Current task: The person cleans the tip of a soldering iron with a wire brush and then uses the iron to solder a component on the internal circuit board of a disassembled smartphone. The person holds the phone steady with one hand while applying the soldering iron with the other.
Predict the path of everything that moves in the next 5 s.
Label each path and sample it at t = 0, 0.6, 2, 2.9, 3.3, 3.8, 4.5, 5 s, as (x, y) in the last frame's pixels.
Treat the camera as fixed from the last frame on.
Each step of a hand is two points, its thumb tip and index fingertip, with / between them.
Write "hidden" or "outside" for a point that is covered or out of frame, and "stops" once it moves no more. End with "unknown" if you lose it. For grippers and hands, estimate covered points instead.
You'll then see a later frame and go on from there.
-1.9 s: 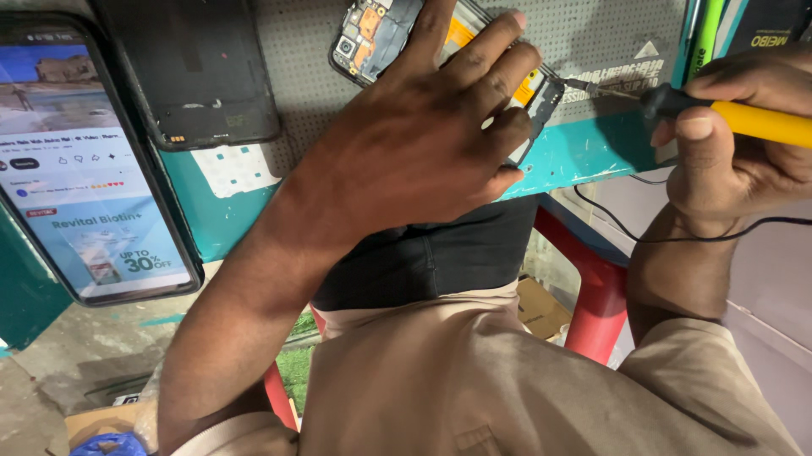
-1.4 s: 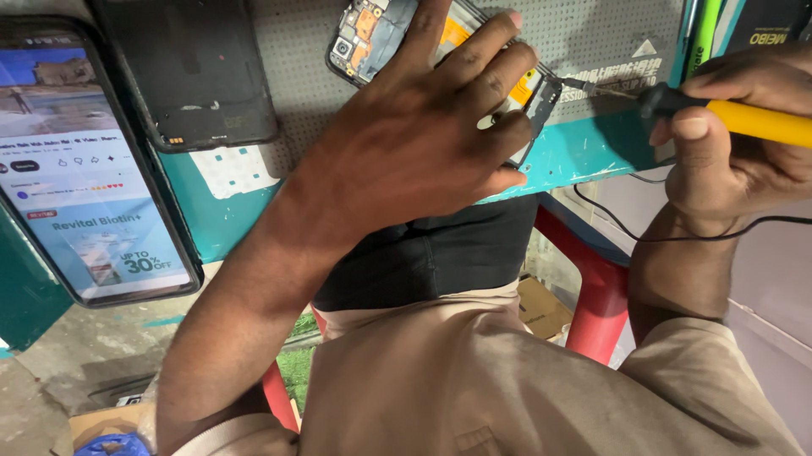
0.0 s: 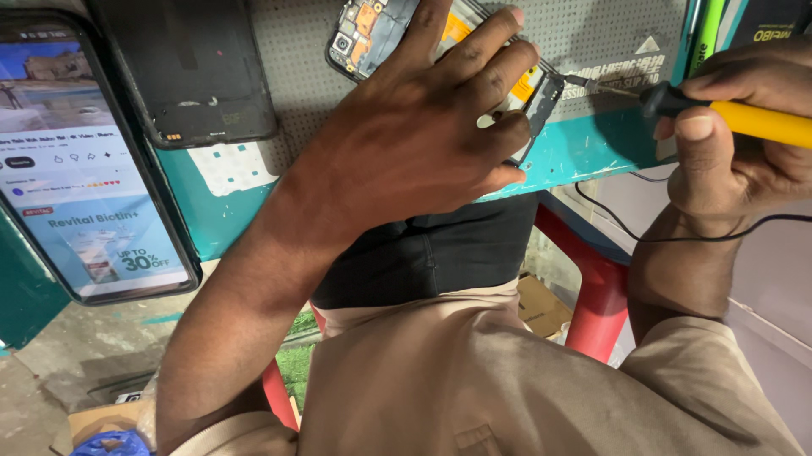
left hand: (502, 188)/(503, 131) (500, 188)/(501, 131) (506, 187)/(492, 135) (503, 190)/(487, 140) stops

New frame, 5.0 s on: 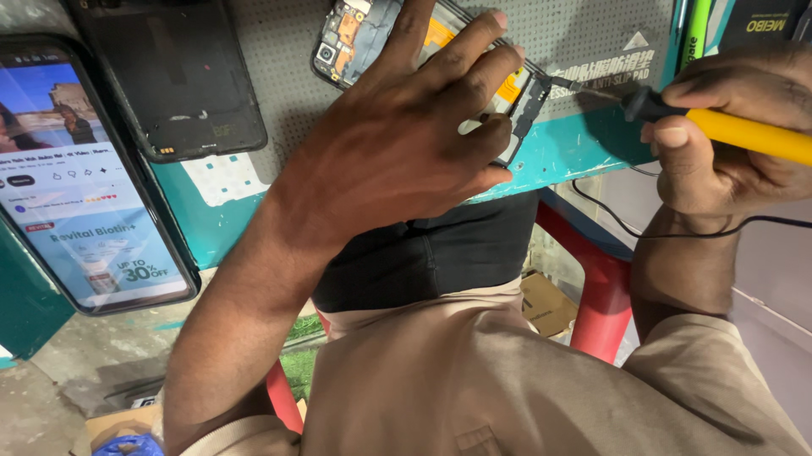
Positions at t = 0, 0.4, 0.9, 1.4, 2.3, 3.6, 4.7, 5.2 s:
yellow-handled soldering iron: (708, 123) (706, 124) (705, 124) (703, 125) (704, 131) (699, 143) (720, 137) (714, 125)
left hand: (488, 187)/(472, 138) (488, 187)/(474, 138) (489, 190)/(474, 135) (493, 187)/(476, 134) (486, 189)/(478, 132) (488, 175)/(469, 141) (492, 171)/(466, 128) (508, 187)/(469, 128)
right hand: (663, 119)/(686, 99) (659, 121)/(683, 102) (657, 121)/(685, 95) (654, 120)/(684, 95) (634, 124)/(671, 91) (639, 131)/(667, 116) (669, 128)/(694, 112) (669, 120)/(691, 97)

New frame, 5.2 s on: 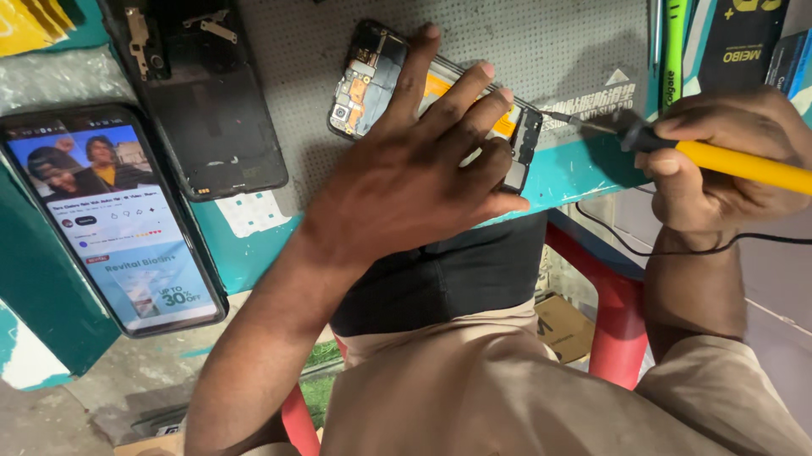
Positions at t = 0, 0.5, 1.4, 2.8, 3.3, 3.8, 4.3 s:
yellow-handled soldering iron: (700, 153) (695, 150) (685, 158) (686, 158) (688, 154) (687, 146) (685, 125)
right hand: (657, 149)/(678, 128) (652, 146)/(675, 121) (626, 149)/(656, 123) (627, 155)/(660, 127) (633, 151)/(660, 123) (631, 145)/(654, 121) (629, 137)/(653, 116)

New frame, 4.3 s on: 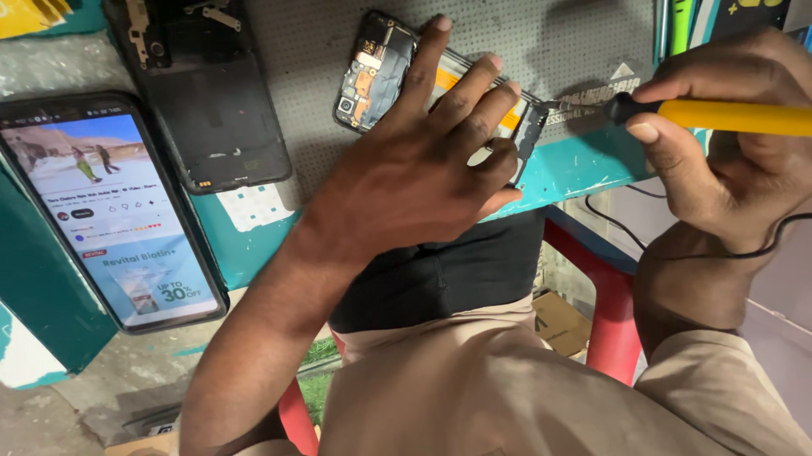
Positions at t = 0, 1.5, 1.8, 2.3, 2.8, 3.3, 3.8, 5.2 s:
yellow-handled soldering iron: (694, 114) (690, 133) (692, 130) (693, 131) (692, 138) stops
right hand: (637, 127)/(661, 105) (631, 140)/(649, 110) (635, 139)/(656, 109) (631, 143)/(656, 115) (632, 140)/(652, 106) stops

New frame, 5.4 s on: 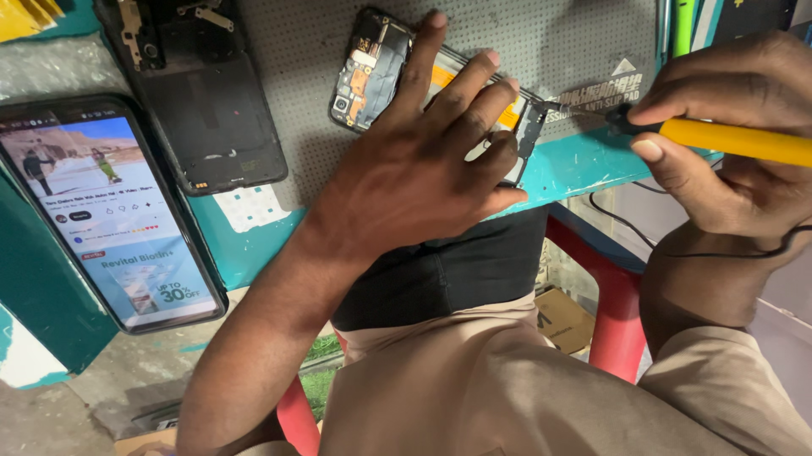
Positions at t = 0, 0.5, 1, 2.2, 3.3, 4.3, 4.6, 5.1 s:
left hand: (509, 206)/(487, 143) (500, 192)/(483, 146) (505, 193)/(485, 144) (508, 195)/(486, 143) (503, 182)/(479, 147) (513, 189)/(474, 153) (497, 166)/(468, 150) (505, 200)/(474, 152)
right hand: (636, 139)/(651, 103) (632, 138)/(648, 102) (637, 139)/(653, 103) (628, 145)/(649, 108) (622, 148)/(636, 113) (630, 141)/(642, 105) (627, 142)/(639, 106) (627, 147)/(647, 106)

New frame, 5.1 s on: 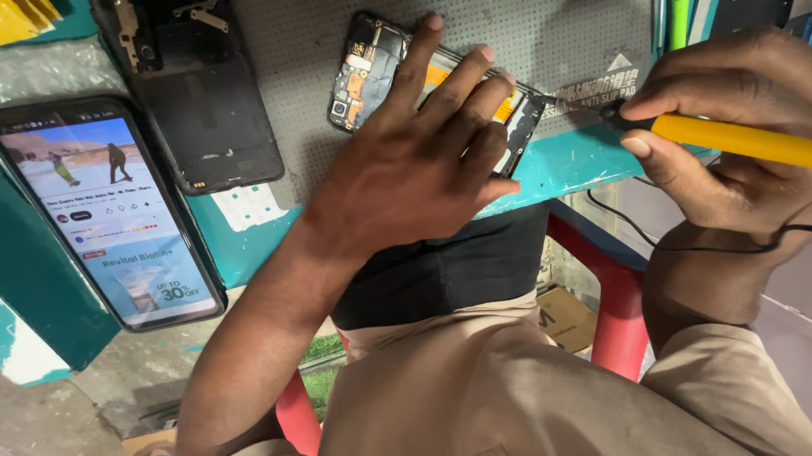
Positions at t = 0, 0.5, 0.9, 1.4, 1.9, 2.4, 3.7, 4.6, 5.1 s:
yellow-handled soldering iron: (686, 130) (688, 130) (683, 129) (686, 126) (686, 132) (687, 139) (693, 96) (676, 163) (670, 173)
left hand: (502, 195)/(471, 147) (492, 195)/(475, 142) (490, 198)/(475, 139) (470, 171)/(477, 137) (485, 197)/(486, 140) (491, 195)/(486, 145) (490, 186)/(477, 136) (484, 134)/(467, 121) (477, 120)/(456, 116)
right hand: (624, 140)/(644, 98) (623, 140)/(639, 98) (624, 143)/(643, 103) (639, 139)/(652, 108) (631, 141)/(648, 110) (629, 145)/(644, 108) (635, 108)/(679, 53) (614, 153)/(663, 138) (613, 162)/(664, 156)

